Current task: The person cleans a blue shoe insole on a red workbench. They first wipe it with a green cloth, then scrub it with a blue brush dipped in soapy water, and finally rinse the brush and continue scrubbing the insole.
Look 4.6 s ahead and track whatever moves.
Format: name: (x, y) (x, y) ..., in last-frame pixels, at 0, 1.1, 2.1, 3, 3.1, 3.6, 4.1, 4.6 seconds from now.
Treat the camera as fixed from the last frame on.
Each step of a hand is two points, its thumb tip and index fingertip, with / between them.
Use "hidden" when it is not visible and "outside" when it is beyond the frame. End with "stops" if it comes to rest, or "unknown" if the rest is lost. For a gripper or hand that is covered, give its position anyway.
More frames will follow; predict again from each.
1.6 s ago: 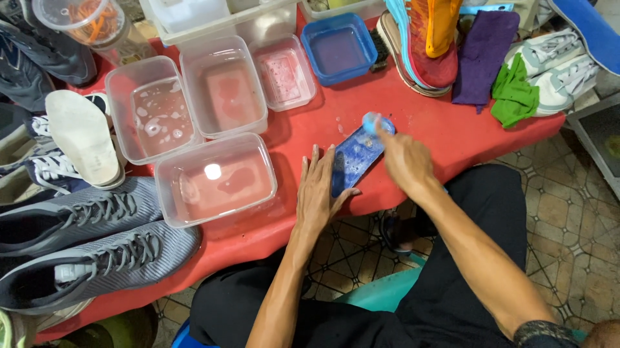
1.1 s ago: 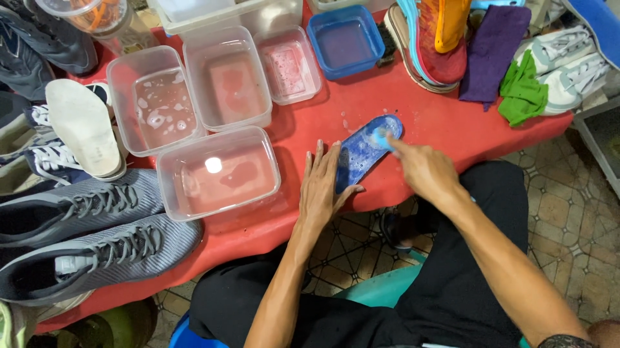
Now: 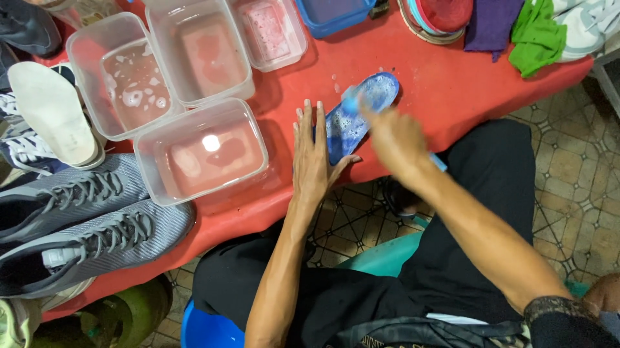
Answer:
light blue scrub brush: (353, 102) (351, 137) (365, 115) (393, 84) (378, 93) (394, 96) (386, 80) (374, 92)
right hand: (372, 130)/(352, 110) (379, 145)/(366, 136) (393, 124)/(375, 107) (402, 109)/(394, 92) (394, 113)/(382, 95) (408, 112)/(394, 94) (401, 103)/(386, 84) (409, 113)/(383, 84)

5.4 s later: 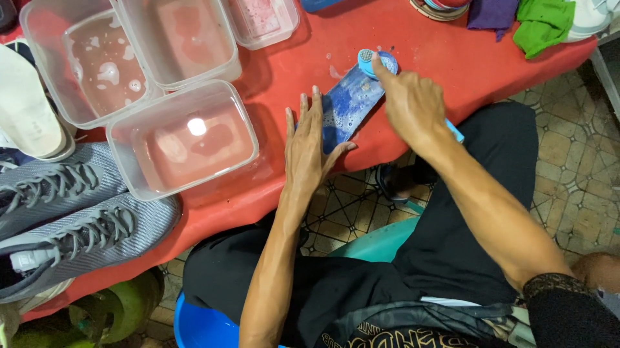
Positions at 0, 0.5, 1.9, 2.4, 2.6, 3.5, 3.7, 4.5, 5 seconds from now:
light blue scrub brush: (368, 65) (345, 82) (325, 154) (339, 134) (353, 121) (322, 150) (320, 133) (311, 138) (321, 109)
left hand: (359, 143)/(315, 88) (359, 149)/(306, 85) (332, 172)/(299, 94) (333, 169)/(303, 98) (331, 167)/(308, 99) (319, 171)/(297, 97) (320, 171)/(293, 93) (320, 171)/(287, 93) (321, 170)/(297, 98)
right hand: (384, 97)/(365, 73) (367, 114)/(340, 89) (360, 161)/(342, 149) (371, 151)/(350, 129) (368, 141)/(354, 121) (358, 159)/(335, 144) (350, 152)/(323, 133) (347, 140)/(322, 126) (358, 117)/(335, 96)

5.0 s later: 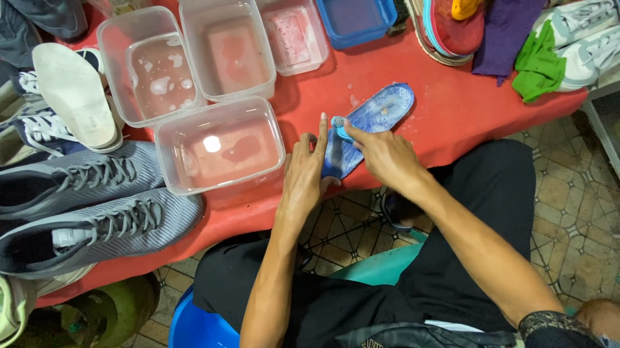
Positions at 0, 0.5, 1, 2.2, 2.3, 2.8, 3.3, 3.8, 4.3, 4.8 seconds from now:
light blue scrub brush: (342, 130) (332, 155) (343, 169) (383, 135) (351, 164) (347, 139) (360, 119) (338, 138) (341, 136) (359, 146)
left hand: (337, 185)/(323, 117) (338, 185)/(317, 115) (337, 185)/(321, 116) (339, 186)/(327, 116) (339, 186)/(327, 118) (340, 186)/(326, 117) (333, 187)/(320, 117) (325, 187)/(310, 116) (328, 187)/(306, 113) (330, 189)/(323, 117)
right hand: (375, 139)/(355, 119) (358, 161)/(337, 143) (368, 180)/(356, 165) (386, 166)/(378, 147) (375, 174)/(363, 156) (369, 153)/(354, 135) (380, 144)/(360, 122) (364, 165)/(339, 144) (363, 165)/(340, 143) (366, 173)/(359, 165)

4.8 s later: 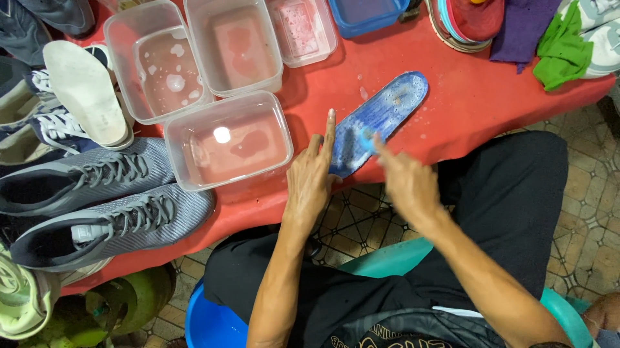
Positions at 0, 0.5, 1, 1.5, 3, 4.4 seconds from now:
light blue scrub brush: (368, 140) (380, 139) (392, 132) (375, 136) (361, 116) (387, 105)
left hand: (338, 184)/(331, 112) (338, 185)/(335, 115) (340, 185)/(334, 116) (340, 185)/(333, 115) (341, 184)/(336, 130) (340, 182)/(334, 126)
right hand: (375, 168)/(368, 160) (383, 168)/(376, 153) (397, 158)/(386, 138) (390, 153)/(378, 134) (391, 124)/(375, 103) (410, 128)/(395, 101)

